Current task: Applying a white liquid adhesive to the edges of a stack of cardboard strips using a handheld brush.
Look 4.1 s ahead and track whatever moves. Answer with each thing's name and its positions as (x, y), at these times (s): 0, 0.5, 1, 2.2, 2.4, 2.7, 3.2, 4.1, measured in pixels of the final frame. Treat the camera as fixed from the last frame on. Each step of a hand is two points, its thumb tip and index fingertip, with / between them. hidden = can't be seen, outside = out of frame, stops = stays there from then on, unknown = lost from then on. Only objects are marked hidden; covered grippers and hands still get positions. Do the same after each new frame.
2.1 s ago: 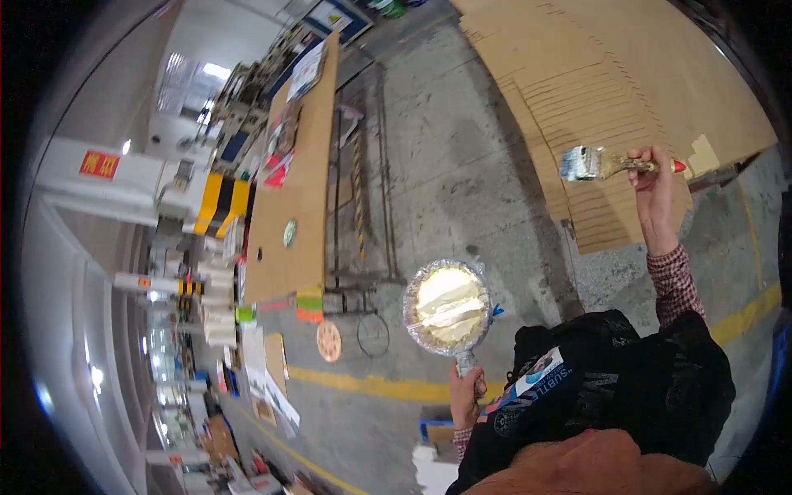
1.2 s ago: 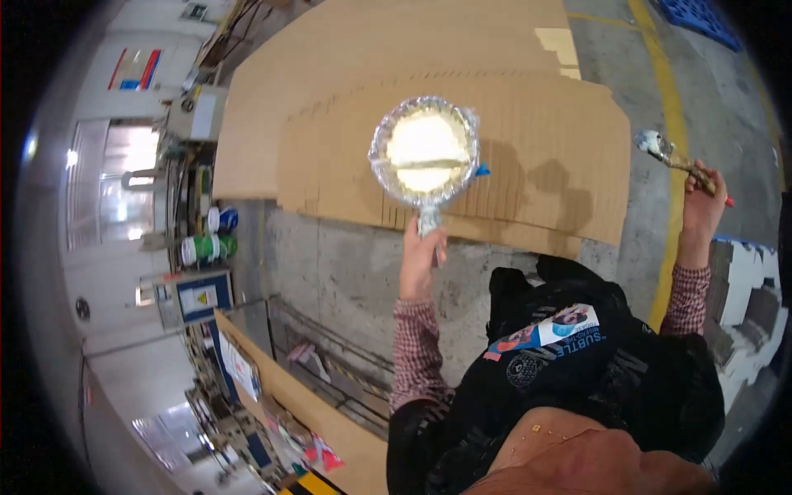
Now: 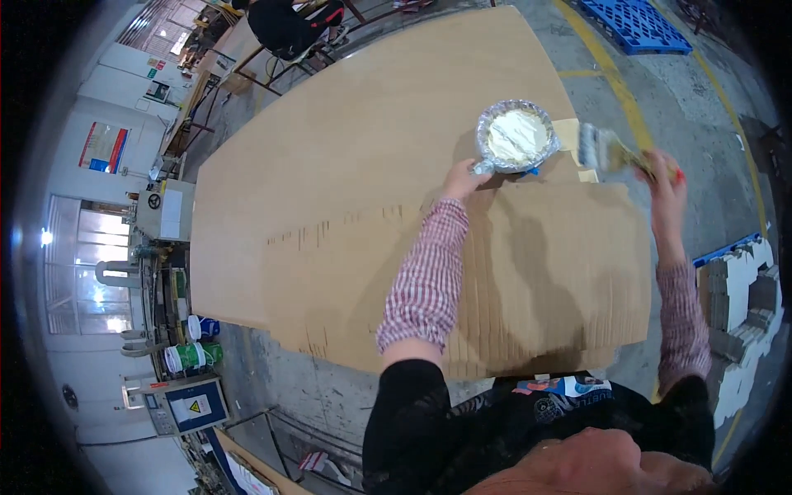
paintbrush with red-tipped handle: (622, 157) (525, 117) (527, 103) (485, 279) (528, 273) (616, 263) (618, 247) (622, 259)
left hand: (490, 183)/(480, 169) (418, 377)/(398, 379) (414, 359)/(398, 366) (426, 316)/(404, 314) (421, 317)/(401, 316) (447, 330)/(424, 332) (456, 326)/(434, 328) (450, 327)/(430, 330)
right hand: (657, 158)/(647, 151) (517, 98)/(522, 96) (517, 79)/(527, 86) (498, 267)/(496, 271) (539, 265)/(538, 267) (623, 249)/(623, 254) (628, 234)/(627, 238) (652, 245)/(643, 249)

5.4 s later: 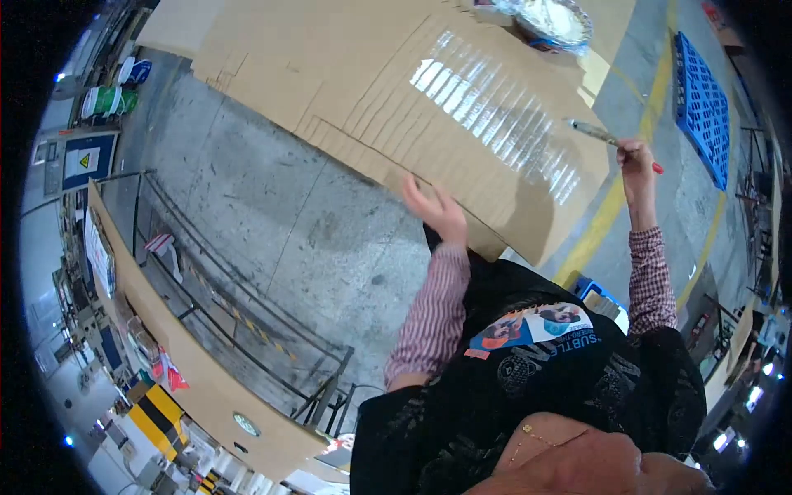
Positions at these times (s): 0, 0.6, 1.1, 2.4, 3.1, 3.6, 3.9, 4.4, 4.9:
paintbrush with red-tipped handle: (611, 141) (592, 146) (610, 195) (598, 228) (618, 240) (630, 235) (624, 183) (637, 202) (623, 215)
fanned stack of cardboard strips: (402, 87) (384, 95) (386, 100) (382, 101) (379, 102) (378, 99) (386, 107) stops
left hand: (440, 185)/(412, 177) (521, 241)/(529, 241) (520, 240)/(529, 243) stops
right hand: (638, 147)/(625, 142) (615, 156)/(610, 153) (631, 205)/(627, 201) (616, 244)/(612, 241) (635, 261)/(632, 256) (646, 257)/(644, 251) (644, 202)/(641, 196) (655, 220)/(651, 214) (642, 227)/(638, 223)

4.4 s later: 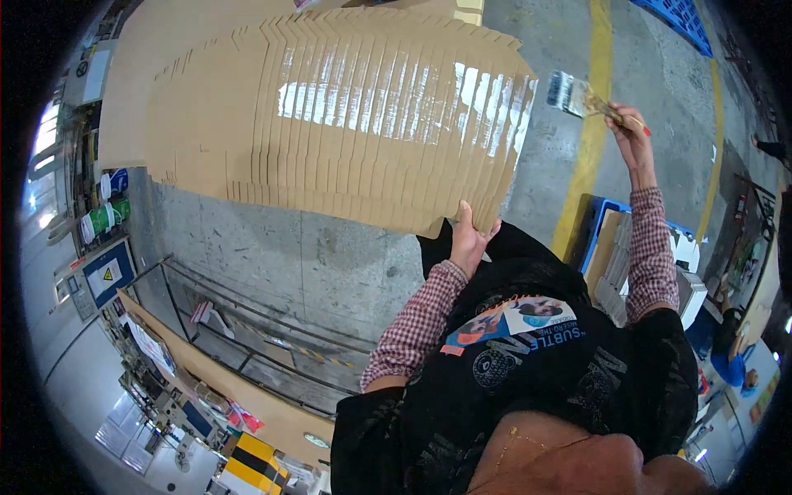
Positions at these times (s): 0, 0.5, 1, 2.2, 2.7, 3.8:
paintbrush with red-tipped handle: (594, 104) (585, 125) (583, 111) (554, 167) (556, 161) (547, 156)
right hand: (626, 118)/(618, 112) (614, 132)/(607, 129) (607, 119)/(599, 114) (588, 176)/(581, 172) (590, 171)/(584, 167) (592, 181)/(580, 169)

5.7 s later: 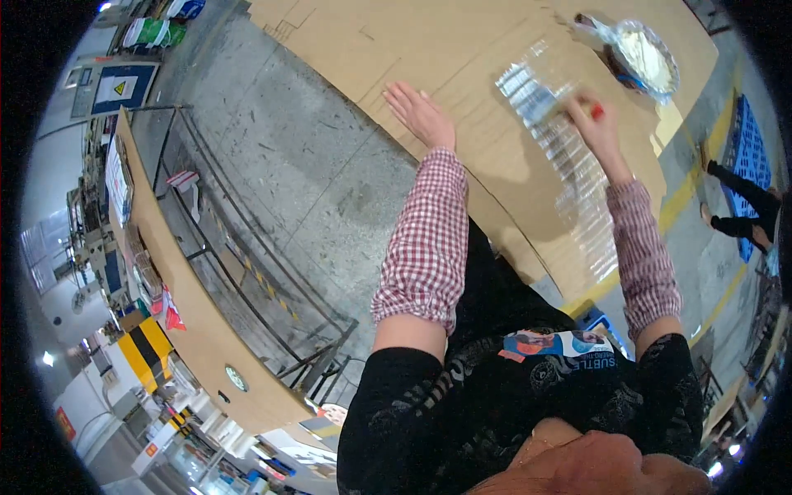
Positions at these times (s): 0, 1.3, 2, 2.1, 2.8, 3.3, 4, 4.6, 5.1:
paintbrush with red-tipped handle: (561, 106) (472, 73) (499, 68) (506, 58) (535, 41) (544, 26) (600, 55) (683, 51) (676, 64)
left hand: (424, 92)/(397, 83) (433, 99)/(405, 86) (433, 104)/(406, 89) (431, 102)/(405, 88) (427, 105)/(405, 92) (427, 104)/(404, 90) (418, 105)/(396, 92) stops
right hand: (566, 102)/(568, 105) (477, 73)/(484, 75) (508, 55)/(512, 61) (513, 46)/(517, 53) (545, 30)/(546, 38) (557, 14)/(556, 22) (622, 45)/(617, 46) (692, 42)/(691, 46) (686, 52)/(684, 58)

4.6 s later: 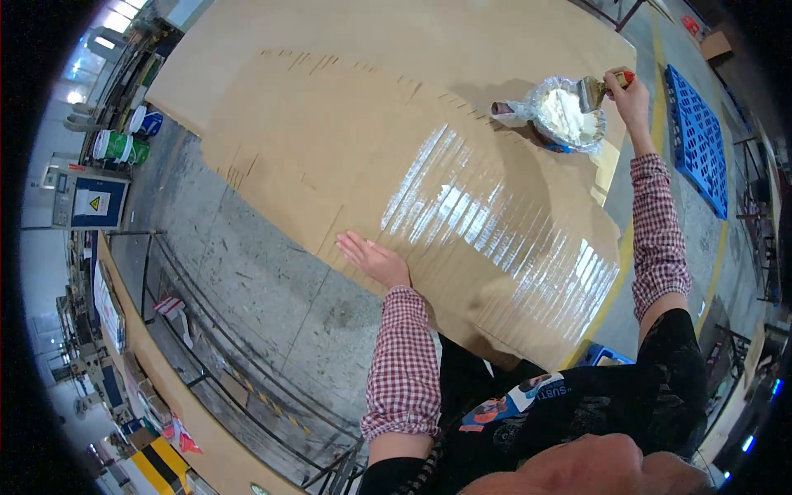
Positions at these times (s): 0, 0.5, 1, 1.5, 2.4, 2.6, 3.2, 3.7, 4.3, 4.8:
paintbrush with red-tipped handle: (601, 88) (599, 100) (606, 101) (496, 170) (518, 184) (476, 137) (487, 144) (519, 164) (567, 209) (589, 233)
left hand: (369, 241)/(348, 232) (366, 241)/(346, 233) (371, 238)/(350, 229) (380, 251)/(351, 243) (387, 251)/(359, 245) (389, 249)/(363, 243) (387, 251)/(359, 244) (385, 252)/(357, 245) stops
right hand: (607, 74)/(608, 77) (605, 83)/(604, 89) (615, 83)/(612, 87) (521, 148)/(512, 151) (521, 162)/(525, 172) (486, 118)/(487, 127) (503, 124)/(501, 130) (531, 147)/(527, 154) (585, 195)/(582, 202) (603, 214)/(600, 221)

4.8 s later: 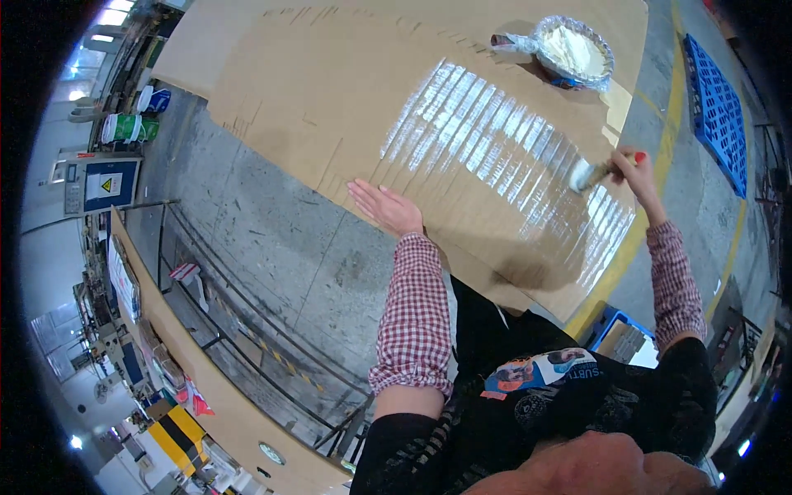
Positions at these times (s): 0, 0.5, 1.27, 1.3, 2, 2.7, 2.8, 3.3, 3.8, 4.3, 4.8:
paintbrush with red-tipped handle: (601, 171) (542, 94) (580, 151) (590, 158) (524, 168) (399, 148) (434, 165) (473, 182) (517, 206) (514, 166) (516, 209)
left hand: (382, 187)/(356, 182) (381, 188)/(355, 183) (382, 188)/(356, 182) (381, 188)/(355, 183) (387, 187)/(358, 181) (396, 180)/(365, 174) (395, 182)/(365, 176) (391, 179)/(364, 174) (390, 178)/(362, 173) (392, 180)/(364, 173) (463, 226)/(434, 215)
right hand: (615, 152)/(613, 160) (563, 87)/(554, 93) (595, 133)/(592, 141) (605, 145)/(602, 153) (511, 152)/(530, 156) (403, 147)/(415, 141) (440, 166)/(449, 160) (483, 184)/(488, 180) (526, 205)/(536, 205) (516, 155)/(526, 159) (525, 208)/(529, 204)

